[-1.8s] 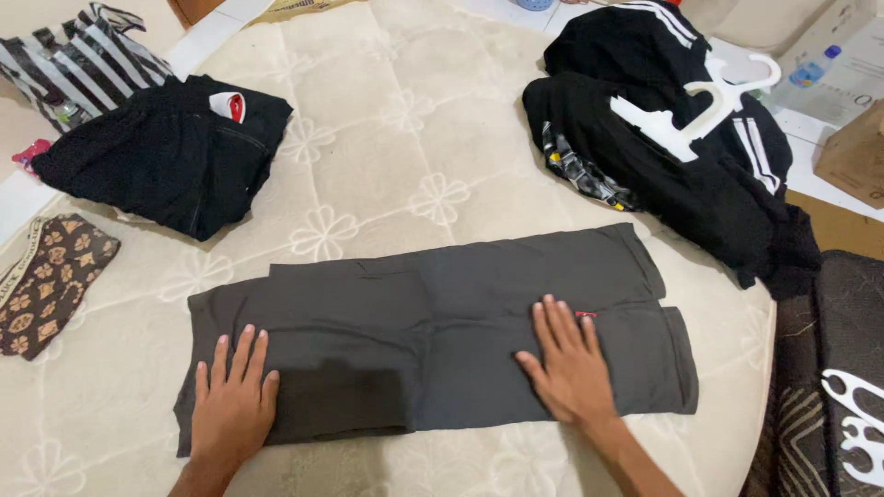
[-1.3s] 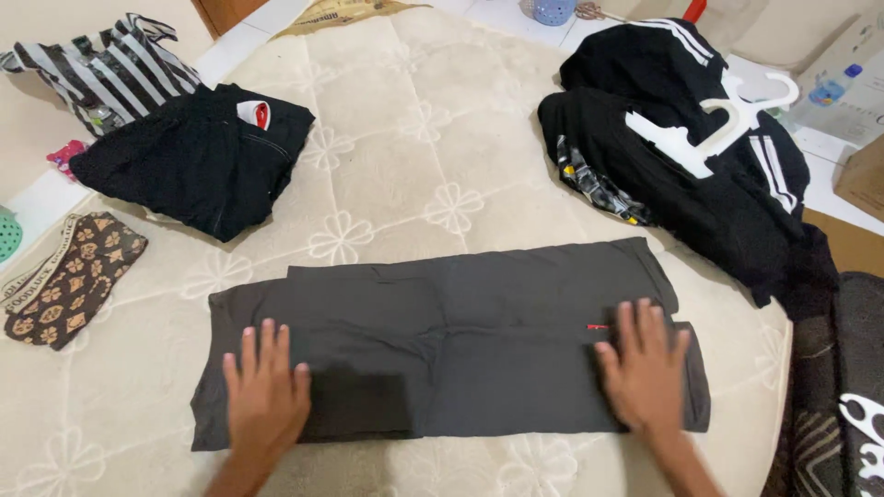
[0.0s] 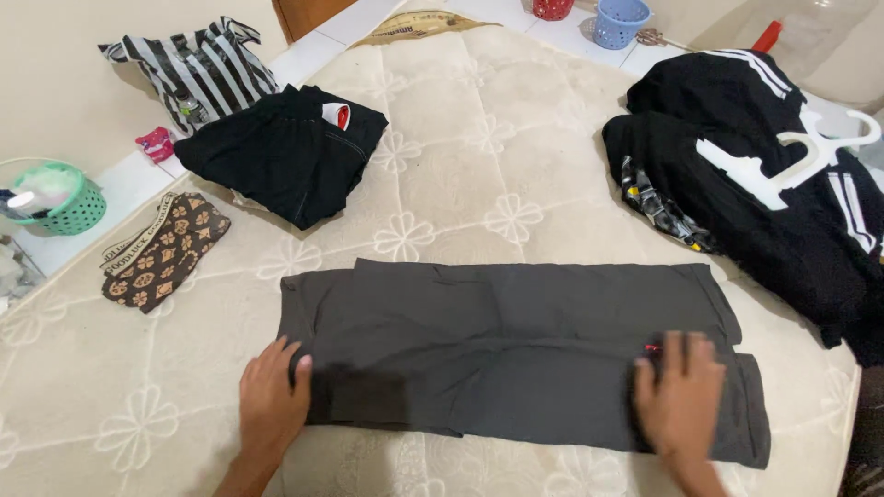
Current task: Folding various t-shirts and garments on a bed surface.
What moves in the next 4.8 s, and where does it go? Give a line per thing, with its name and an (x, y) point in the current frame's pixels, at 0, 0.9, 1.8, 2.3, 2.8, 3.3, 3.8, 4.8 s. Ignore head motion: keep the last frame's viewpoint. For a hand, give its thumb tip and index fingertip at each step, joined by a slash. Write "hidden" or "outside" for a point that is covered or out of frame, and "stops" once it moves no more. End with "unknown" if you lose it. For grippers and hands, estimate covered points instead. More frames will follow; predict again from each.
dark gray t-shirt: (518, 356) (511, 364) (502, 349) (496, 353) (495, 346) (505, 346) (445, 348) (445, 350)
left hand: (308, 360)/(295, 345) (352, 332)/(338, 303) (409, 353)/(388, 312) (580, 297)/(576, 279) (673, 283)/(674, 272) (641, 235)/(644, 241) (505, 272)/(507, 254) (505, 296)/(506, 280)
right hand: (638, 362)/(673, 335) (489, 351)/(496, 338) (524, 354)/(545, 318) (737, 418)/(794, 406) (715, 454)/(710, 473) (670, 430)/(691, 434) (530, 448)/(530, 424) (491, 392)/(506, 364)

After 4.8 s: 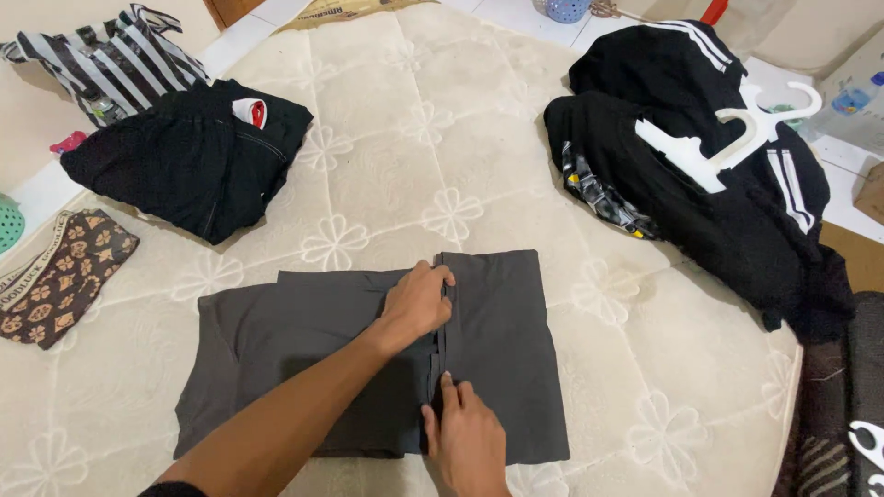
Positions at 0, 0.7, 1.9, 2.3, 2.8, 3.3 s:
left hand: (444, 303)/(446, 285) (480, 302)/(474, 264) (478, 304)/(472, 265) (482, 301)/(474, 264) (460, 254)/(457, 249) (484, 276)/(480, 247)
right hand: (428, 409)/(446, 375) (495, 308)/(503, 283) (486, 373)/(508, 326) (504, 464)/(534, 412) (464, 454)/(460, 412) (464, 367)/(469, 340)

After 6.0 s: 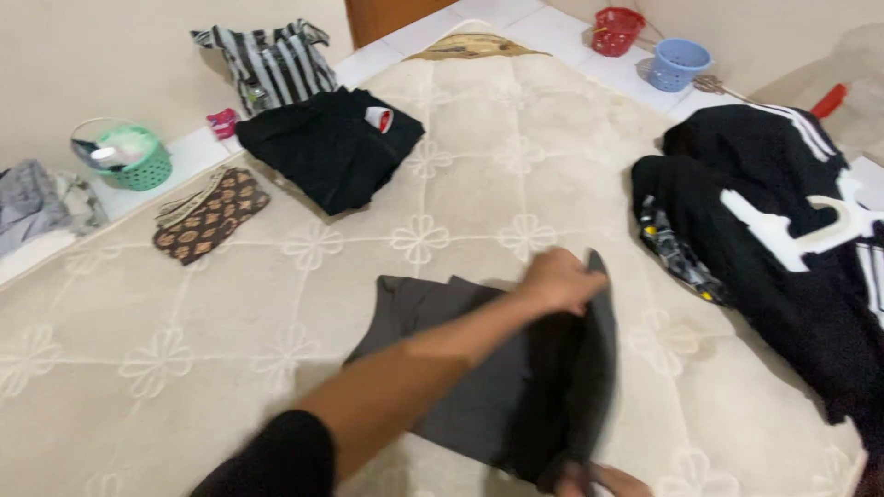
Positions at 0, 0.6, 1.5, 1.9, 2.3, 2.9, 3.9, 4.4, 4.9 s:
dark gray t-shirt: (483, 380) (438, 349) (527, 287) (516, 294) (501, 334) stops
left hand: (598, 281)/(579, 300) (386, 273)/(377, 265) (472, 234)/(479, 216) (404, 342)/(444, 315) (422, 332)/(418, 317) (453, 296)/(448, 297) (451, 276)/(442, 281) (460, 266)/(447, 271) (456, 253)/(443, 258)

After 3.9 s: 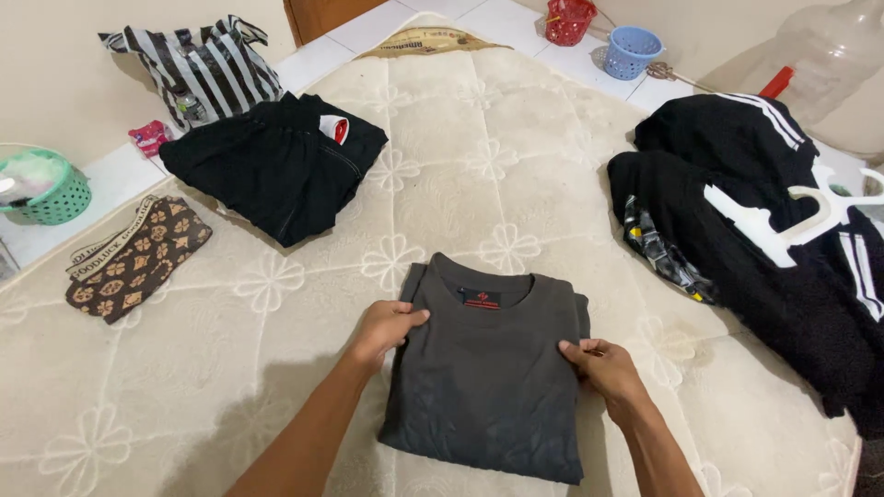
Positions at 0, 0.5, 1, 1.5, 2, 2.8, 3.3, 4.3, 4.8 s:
left hand: (424, 311)/(414, 317) (433, 300)/(419, 307) (427, 285)/(413, 290) (411, 379)/(400, 399) (401, 403)/(391, 415) (424, 289)/(412, 289) (435, 286)/(424, 276) (468, 320)/(465, 308) (467, 317)/(464, 302)
right hand: (567, 343)/(577, 351) (569, 325)/(578, 334) (573, 323)/(584, 338) (551, 422)/(550, 434) (562, 447)/(573, 458) (579, 332)/(583, 342) (585, 330)/(584, 343) (500, 330)/(508, 306) (507, 326)/(511, 319)

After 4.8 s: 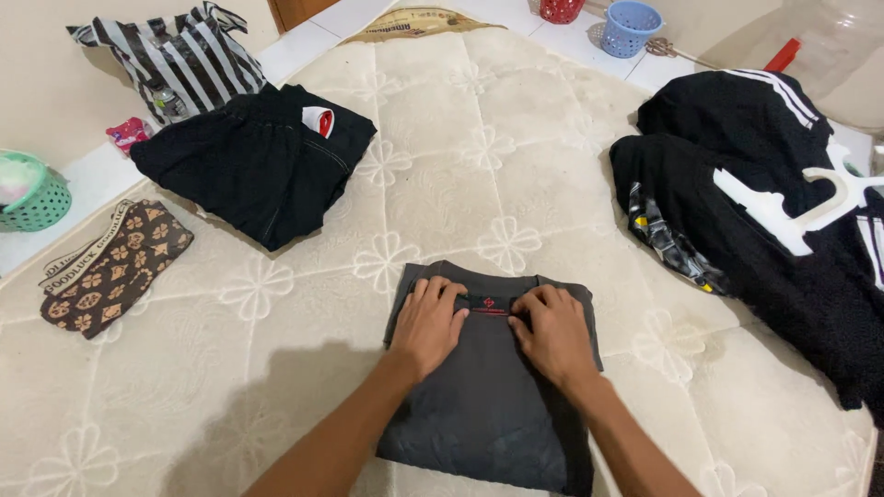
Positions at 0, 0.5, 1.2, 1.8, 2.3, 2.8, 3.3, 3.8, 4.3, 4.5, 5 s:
dark gray t-shirt: (486, 380) (486, 374) (481, 376) (486, 375) (492, 366) (484, 353) (164, 391) (11, 427) outside outside outside
left hand: (466, 314)/(463, 297) (478, 314)/(450, 270) (463, 345)/(440, 303) (408, 394)/(372, 365) (437, 332)/(405, 320) (413, 331)/(399, 325) outside outside outside outside (156, 379)/(137, 353)
right hand: (509, 322)/(514, 314) (499, 321)/(525, 284) (476, 351)/(505, 311) (559, 426)/(598, 407) (562, 333)/(599, 342) (538, 330)/(556, 320) (122, 305)/(146, 281) outside outside outside (375, 416)/(358, 372)

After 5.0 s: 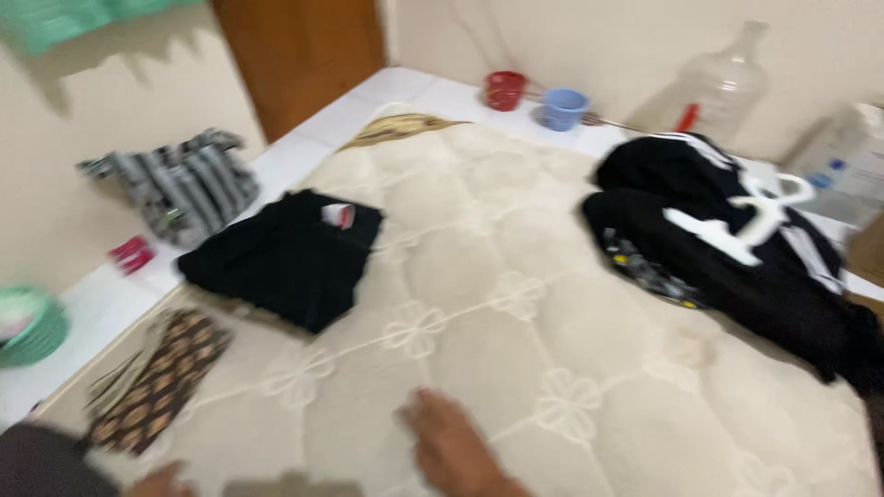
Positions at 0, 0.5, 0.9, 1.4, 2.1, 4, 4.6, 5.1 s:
black t-shirt with small yellow logo: (718, 283) (749, 267) (784, 257) (841, 265) outside outside outside (827, 304)
cream plastic hanger: (746, 235) (746, 235) (699, 231) (668, 235) (820, 49) outside (773, 8) outside
black t-shirt with large graphic print: (642, 273) (642, 273) (643, 260) (711, 311) (701, 268) (731, 410) stops
white plastic hanger: hidden hidden hidden (624, 274) (595, 185) hidden hidden hidden
left hand: (197, 468)/(177, 444) (587, 371)/(587, 349) (710, 305)/(669, 292) (681, 281)/(650, 277) (629, 218)/(606, 215) outside outside (593, 54)/(625, 49)
right hand: (428, 452)/(407, 414) (729, 312)/(777, 275) (715, 319)/(727, 298) (695, 331)/(703, 295) (875, 133)/(867, 129) outside outside outside

